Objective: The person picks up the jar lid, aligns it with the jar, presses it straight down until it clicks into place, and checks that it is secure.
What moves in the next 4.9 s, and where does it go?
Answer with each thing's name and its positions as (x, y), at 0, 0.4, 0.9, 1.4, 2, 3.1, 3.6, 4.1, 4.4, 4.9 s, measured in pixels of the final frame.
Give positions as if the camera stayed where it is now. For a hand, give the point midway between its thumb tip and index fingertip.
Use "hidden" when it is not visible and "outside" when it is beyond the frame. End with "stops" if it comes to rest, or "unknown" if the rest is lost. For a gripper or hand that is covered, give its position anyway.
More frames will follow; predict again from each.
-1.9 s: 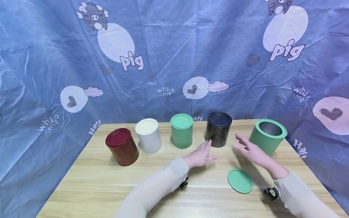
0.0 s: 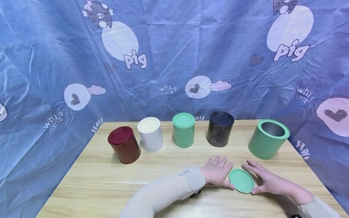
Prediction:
round green jar lid: (242, 181) (242, 181) (241, 180) (241, 180) (241, 179) (243, 173) (243, 172) (246, 167) (249, 163) (256, 157)
left hand: (240, 178) (239, 179) (239, 179) (240, 180) (239, 180) (240, 176) (242, 173) (245, 166) (247, 162) (253, 155)
right hand: (252, 182) (252, 183) (253, 182) (253, 183) (253, 182) (255, 175) (255, 173) (258, 168) (261, 164) (269, 158)

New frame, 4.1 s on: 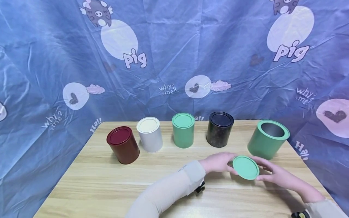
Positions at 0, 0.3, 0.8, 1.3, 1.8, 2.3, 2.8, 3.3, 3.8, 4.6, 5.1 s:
round green jar lid: (246, 168) (249, 164) (256, 158) (262, 150) (271, 145) (276, 140) (277, 132) (277, 129) stops
left hand: (245, 167) (247, 162) (254, 156) (259, 147) (266, 142) (271, 136) (272, 129) (273, 126) stops
right hand: (258, 169) (261, 165) (269, 159) (278, 151) (285, 148) (292, 142) (292, 135) (292, 130) stops

